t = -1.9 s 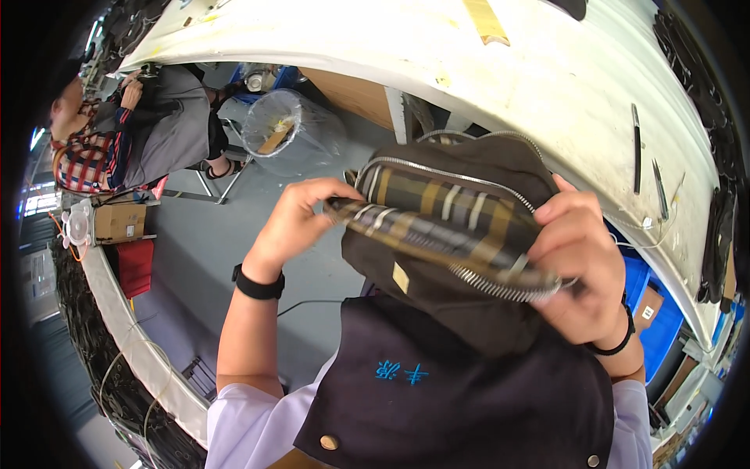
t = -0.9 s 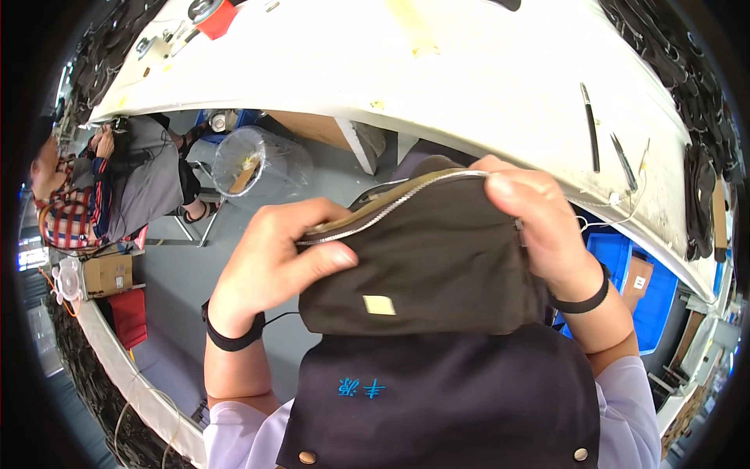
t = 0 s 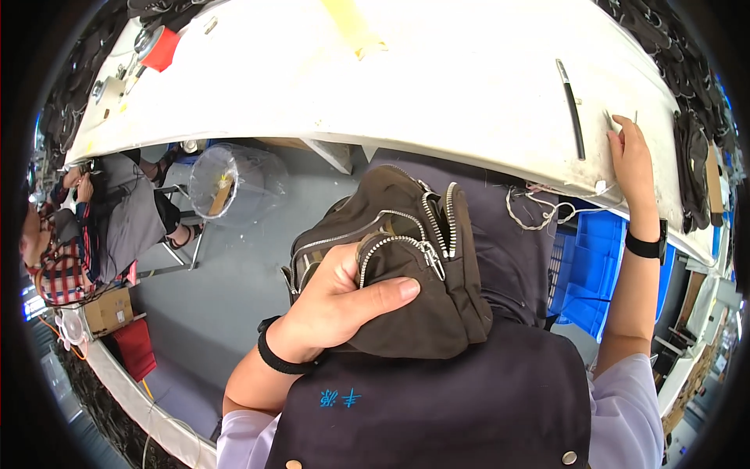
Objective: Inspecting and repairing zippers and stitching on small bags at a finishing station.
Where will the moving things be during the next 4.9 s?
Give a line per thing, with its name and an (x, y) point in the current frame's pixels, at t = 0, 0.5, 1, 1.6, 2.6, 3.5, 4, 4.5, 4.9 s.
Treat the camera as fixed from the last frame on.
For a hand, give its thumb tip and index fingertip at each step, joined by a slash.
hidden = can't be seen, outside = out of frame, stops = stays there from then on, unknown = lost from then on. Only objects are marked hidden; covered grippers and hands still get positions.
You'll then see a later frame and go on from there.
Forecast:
dark olive zippered bag with plaid lining: (396, 260) (390, 264) (390, 268) (398, 280) (398, 286) (400, 284) (404, 287) (406, 281) (401, 279)
corded white thread-burning needle tool: (632, 154) (634, 152) (680, 164) (556, 295) (545, 295) (502, 249) (512, 251) (606, 182) (625, 143)
left hand: (415, 279)/(414, 283) (416, 283)/(421, 276) (415, 302)/(423, 283) (421, 316)/(430, 290) (431, 330)/(429, 318) (427, 340)/(430, 308) (432, 337)/(433, 324) (417, 327)/(414, 320) (429, 313)/(433, 302)
right hand: (613, 133)/(615, 119) (639, 158)/(634, 136) (691, 166)/(688, 155) (540, 320)/(541, 279) (507, 316)/(509, 293) (463, 258)/(467, 240) (469, 258)/(470, 235) (609, 161)/(589, 148) (635, 132)/(628, 115)

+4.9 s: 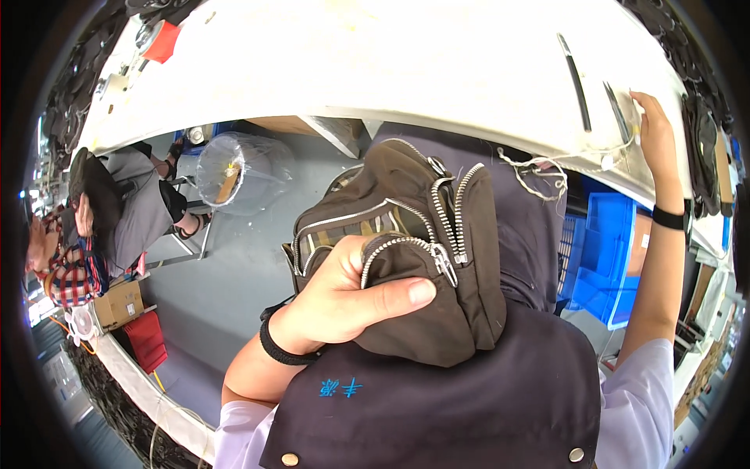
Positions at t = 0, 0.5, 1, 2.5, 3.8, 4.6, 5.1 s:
dark olive zippered bag with plaid lining: (404, 249) (408, 256) (401, 292) (403, 302) (476, 234) (458, 250) (428, 252)
left hand: (434, 285)/(439, 274) (431, 261)/(459, 258) (374, 241)/(343, 285) (382, 213)/(381, 212) (352, 180)/(364, 182) (365, 211)/(348, 255) (324, 228)/(319, 239)
right hand: (644, 111)/(636, 93) (452, 283)/(438, 222) (450, 289)/(469, 275) (462, 244)/(443, 266) (638, 168)/(608, 151) (614, 146)/(605, 168) (637, 385)/(625, 347)

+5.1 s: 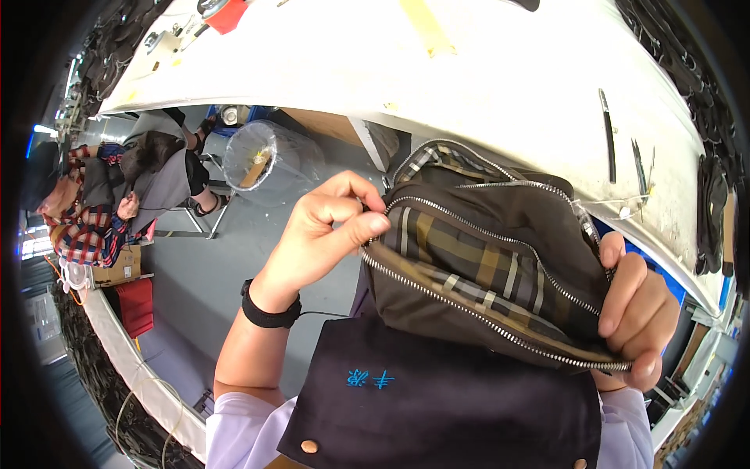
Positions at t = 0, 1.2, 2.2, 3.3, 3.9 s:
dark olive zippered bag with plaid lining: (486, 258) (438, 231) (480, 212) (485, 311) (479, 263)
left hand: (385, 225)/(372, 236) (423, 294)/(380, 299) (337, 248)/(293, 213) (432, 353)/(475, 282) (486, 240)/(511, 249)
right hand: (643, 374)/(628, 360) (477, 313)/(536, 229) (549, 182)/(546, 192) (433, 248)/(439, 240) (496, 311)/(503, 240)

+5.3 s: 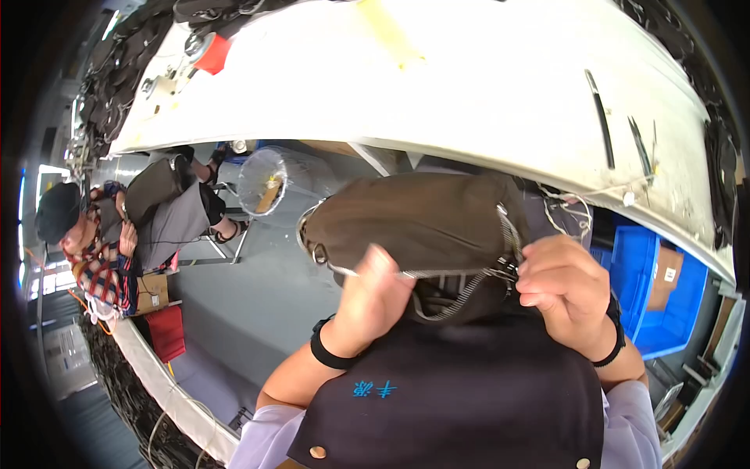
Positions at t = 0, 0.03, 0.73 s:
left hand: (410, 284)/(435, 231) (373, 250)/(406, 204) (321, 238)/(377, 197)
right hand: (506, 307)/(515, 284) (507, 305)/(518, 282) (509, 327)/(528, 316)

